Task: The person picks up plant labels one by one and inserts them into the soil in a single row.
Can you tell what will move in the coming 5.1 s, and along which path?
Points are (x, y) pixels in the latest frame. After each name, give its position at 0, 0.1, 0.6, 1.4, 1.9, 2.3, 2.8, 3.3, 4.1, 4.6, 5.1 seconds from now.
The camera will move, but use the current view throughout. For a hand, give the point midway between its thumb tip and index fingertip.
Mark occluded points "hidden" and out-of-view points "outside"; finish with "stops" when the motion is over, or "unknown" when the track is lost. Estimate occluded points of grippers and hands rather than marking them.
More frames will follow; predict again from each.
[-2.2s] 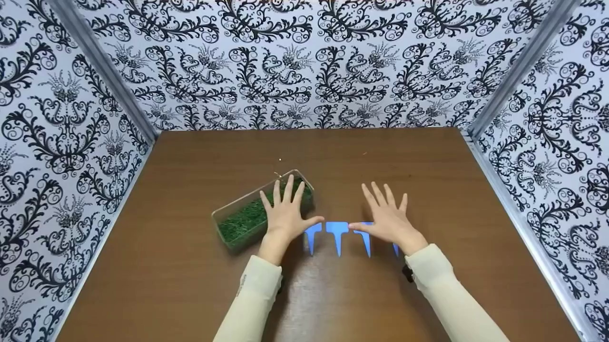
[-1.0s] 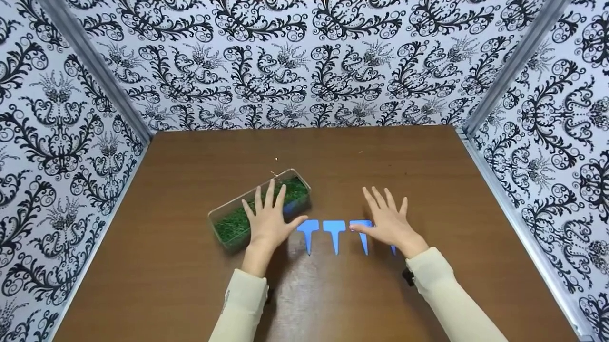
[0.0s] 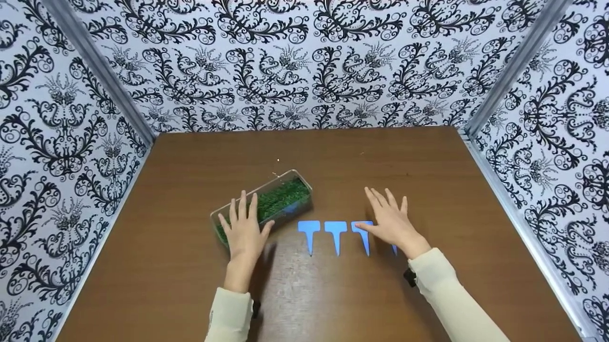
clear planter with green grass: (262, 211) (262, 211) (262, 211) (262, 211) (263, 209) (268, 205) (275, 199) (285, 194) (310, 194) (319, 195) (329, 197)
left hand: (266, 210) (263, 211) (243, 215) (229, 224) (229, 225) (234, 218) (242, 209) (251, 202) (274, 196) (284, 195) (292, 195)

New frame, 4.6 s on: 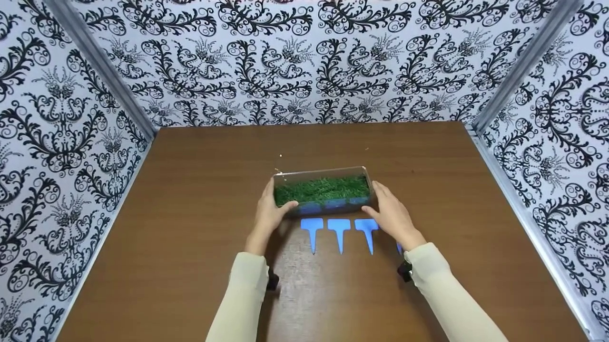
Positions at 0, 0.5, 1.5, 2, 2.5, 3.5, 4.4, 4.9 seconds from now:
clear planter with green grass: (323, 193) (332, 195) (338, 194) stops
left hand: (286, 192) (295, 192) (301, 191) (302, 190) (301, 190) (296, 195) stops
right hand: (370, 198) (376, 196) (380, 195) stops

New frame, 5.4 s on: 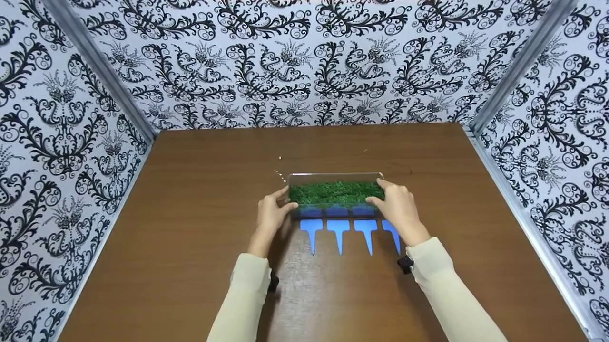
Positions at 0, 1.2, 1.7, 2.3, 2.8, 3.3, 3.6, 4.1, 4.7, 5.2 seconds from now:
right hand: (373, 192) (355, 197) (348, 202) (341, 209) (336, 216) (333, 221) (333, 222) (331, 226) (325, 231) (321, 233)

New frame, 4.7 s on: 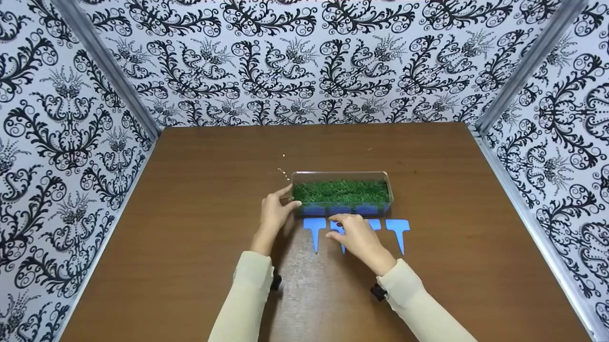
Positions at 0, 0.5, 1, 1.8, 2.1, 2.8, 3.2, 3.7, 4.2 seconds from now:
right hand: (329, 230) (325, 232) (321, 235) (318, 243) (317, 244) (316, 243) (318, 242) (322, 240) (323, 241)

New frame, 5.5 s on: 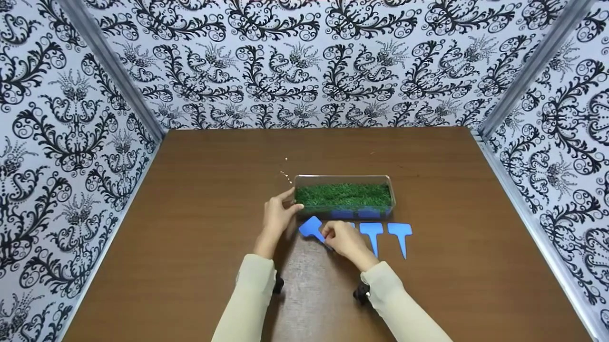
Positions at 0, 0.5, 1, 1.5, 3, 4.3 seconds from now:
blue T-shaped plant label: (313, 229) (313, 227) (314, 224) (316, 218) (326, 198) (317, 182)
right hand: (326, 242) (327, 240) (327, 236) (325, 230) (327, 207) (319, 186)

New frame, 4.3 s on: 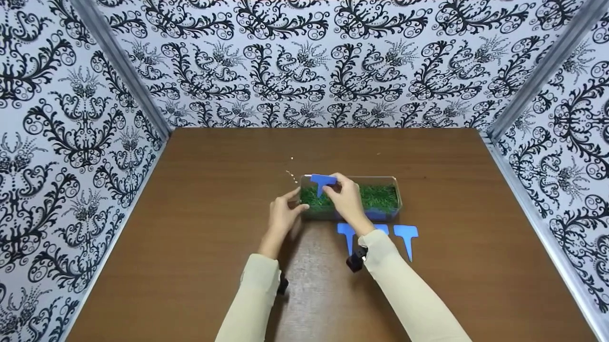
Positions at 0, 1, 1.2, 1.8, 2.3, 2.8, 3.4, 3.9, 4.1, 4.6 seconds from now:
blue T-shaped plant label: (323, 182) (318, 188) (317, 189) stops

